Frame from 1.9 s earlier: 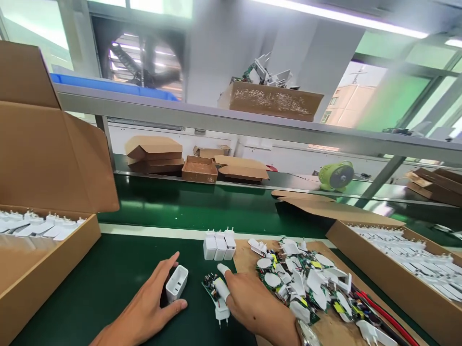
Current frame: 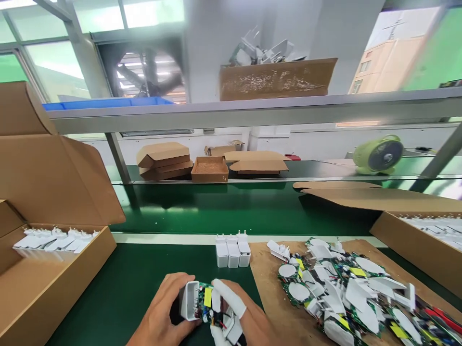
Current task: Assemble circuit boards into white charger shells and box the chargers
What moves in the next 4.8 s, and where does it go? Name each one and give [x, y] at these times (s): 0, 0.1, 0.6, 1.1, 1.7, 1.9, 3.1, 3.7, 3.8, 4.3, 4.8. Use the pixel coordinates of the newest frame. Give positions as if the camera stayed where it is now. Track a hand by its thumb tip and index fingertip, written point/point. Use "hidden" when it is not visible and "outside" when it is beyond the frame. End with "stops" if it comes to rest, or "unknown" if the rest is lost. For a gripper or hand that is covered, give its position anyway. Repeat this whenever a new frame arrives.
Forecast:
circuit board with white plug cap: [213, 305] [211, 306] [210, 309] [210, 310] [207, 310] [208, 310] [207, 311] [206, 302] stops
left hand: [195, 311]/[195, 280] [194, 310]/[196, 279] [189, 309]/[202, 280] [190, 310]/[204, 284] [194, 317]/[202, 286] [194, 317]/[202, 287] [192, 315]/[203, 285] [188, 306]/[195, 278] [193, 312]/[196, 276] [191, 308]/[198, 278] [192, 308]/[199, 281]
right hand: [227, 324]/[215, 279] [229, 330]/[210, 288] [231, 338]/[209, 299] [232, 344]/[209, 304] [230, 344]/[209, 307] [230, 345]/[208, 306] [231, 344]/[209, 308] [228, 320]/[213, 290] [228, 321]/[209, 293] [228, 322]/[205, 289] [228, 327]/[207, 291]

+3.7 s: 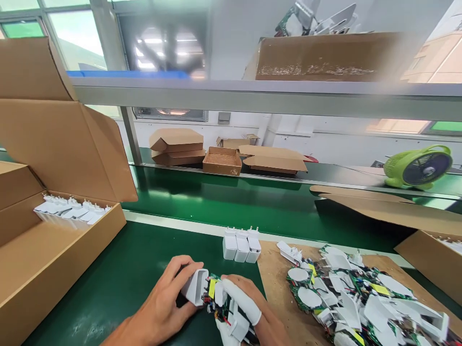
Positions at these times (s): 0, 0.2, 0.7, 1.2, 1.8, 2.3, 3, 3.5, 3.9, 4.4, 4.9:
white charger shell: [195, 287] [196, 289] [194, 291] [196, 291] [196, 293] [195, 293] [195, 293] [195, 294] [197, 295] [199, 300] [208, 303]
circuit board with white plug cap: [218, 297] [216, 298] [214, 298] [215, 298] [214, 298] [213, 298] [213, 297] [211, 298] [211, 299] [214, 304] [203, 294]
left hand: [193, 293]/[204, 268] [198, 300]/[205, 267] [197, 296]/[207, 269] [198, 296]/[209, 272] [198, 297]/[208, 273] [200, 301]/[208, 273] [199, 303]/[208, 275] [199, 298]/[208, 273] [199, 300]/[210, 276] [209, 316]/[216, 283] [204, 301]/[209, 279]
right hand: [236, 316]/[226, 286] [235, 317]/[221, 288] [235, 318]/[216, 283] [234, 322]/[218, 285] [234, 318]/[215, 281] [229, 316]/[214, 279] [230, 318]/[213, 278] [229, 320]/[211, 285] [228, 318]/[212, 285] [223, 322]/[214, 298] [222, 312]/[208, 293]

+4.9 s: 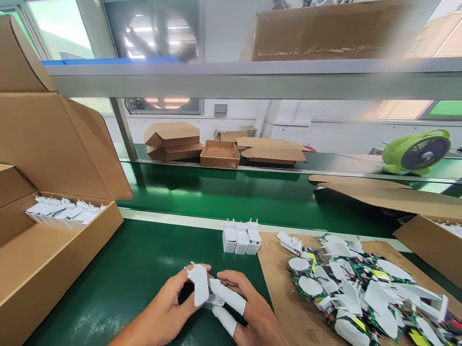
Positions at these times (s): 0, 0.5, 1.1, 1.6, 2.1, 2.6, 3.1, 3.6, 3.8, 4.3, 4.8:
white charger shell: [209, 298] [208, 295] [216, 297] [211, 294] [218, 283] [216, 288] [216, 285] [214, 286] [218, 290] [218, 292] [211, 293]
circuit board with white plug cap: [204, 289] [205, 287] [214, 292] [210, 286] [217, 277] [215, 281] [215, 278] hidden hidden hidden [213, 283]
left hand: [205, 296]/[210, 273] [212, 290]/[213, 267] [206, 298]/[206, 259] [203, 280]/[212, 263] [154, 239]/[160, 227] [172, 247]/[179, 241] [181, 255]/[190, 252] [212, 311]/[202, 259] [214, 314]/[201, 267] [214, 318]/[202, 265] [200, 282]/[202, 258]
right hand: [224, 305]/[209, 288] [221, 309]/[203, 293] [238, 318]/[215, 304] [227, 322]/[207, 296] [236, 303]/[214, 286] [236, 307]/[214, 292] [242, 303]/[218, 289] [225, 284]/[216, 276] [227, 279]/[214, 281] [225, 278]/[212, 281] [225, 304]/[210, 290]

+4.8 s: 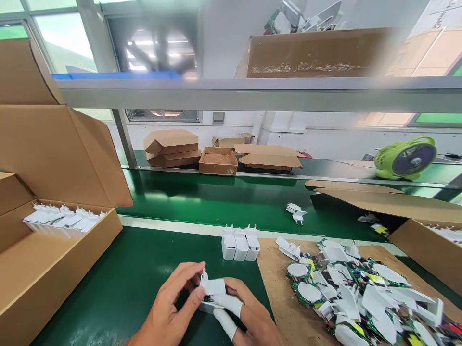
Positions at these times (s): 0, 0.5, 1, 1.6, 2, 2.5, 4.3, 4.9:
white charger shell: [211, 301] [210, 302] [209, 300] [210, 304] [211, 310] [210, 306] [211, 310] [213, 311]
circuit board with white plug cap: [212, 290] [210, 293] [208, 292] [209, 295] [208, 300] [209, 297] hidden hidden
left hand: [199, 290]/[202, 265] [197, 286]/[205, 278] [195, 285]/[202, 282] [192, 288]/[197, 283] [193, 291]/[194, 285] [194, 288]/[196, 284] [209, 326]/[199, 277] [205, 319]/[203, 278]
right hand: [225, 312]/[210, 297] [222, 311]/[215, 304] [222, 310]/[206, 304] [223, 316]/[213, 297] [222, 323]/[211, 302] [221, 319]/[211, 318] [221, 307]/[213, 289] [217, 299]/[204, 294]

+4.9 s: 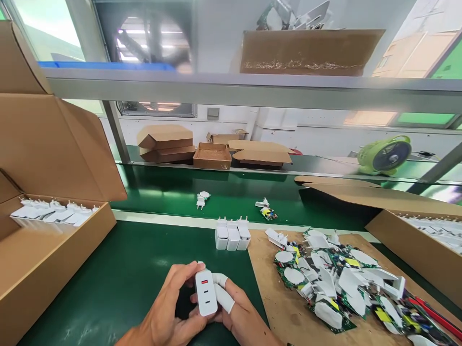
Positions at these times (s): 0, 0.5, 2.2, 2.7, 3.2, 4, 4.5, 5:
white charger shell: [206, 293] [206, 295] hidden hidden [201, 289] [205, 275] [208, 275] [211, 274]
circuit board with white plug cap: hidden hidden hidden hidden [196, 280] [204, 269] hidden hidden
circuit board with yellow transformer and white plug: [266, 209] [266, 209] [257, 221] [358, 290] hidden hidden hidden hidden
left hand: [199, 301]/[197, 264] [202, 304]/[199, 266] [246, 225]/[251, 216] [324, 291]/[355, 275] [290, 254]/[287, 235] [198, 254]/[204, 245] unknown

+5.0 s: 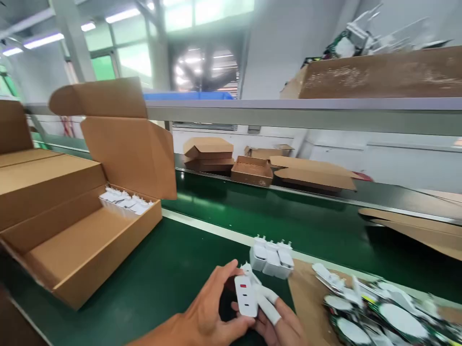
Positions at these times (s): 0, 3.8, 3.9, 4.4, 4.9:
white charger shell: [246, 296] hidden [225, 310] [228, 313] [230, 317]
right hand: [261, 295]/[248, 286] outside/[275, 344] outside/[265, 340] [251, 343]/[242, 325] [250, 336]/[240, 323]

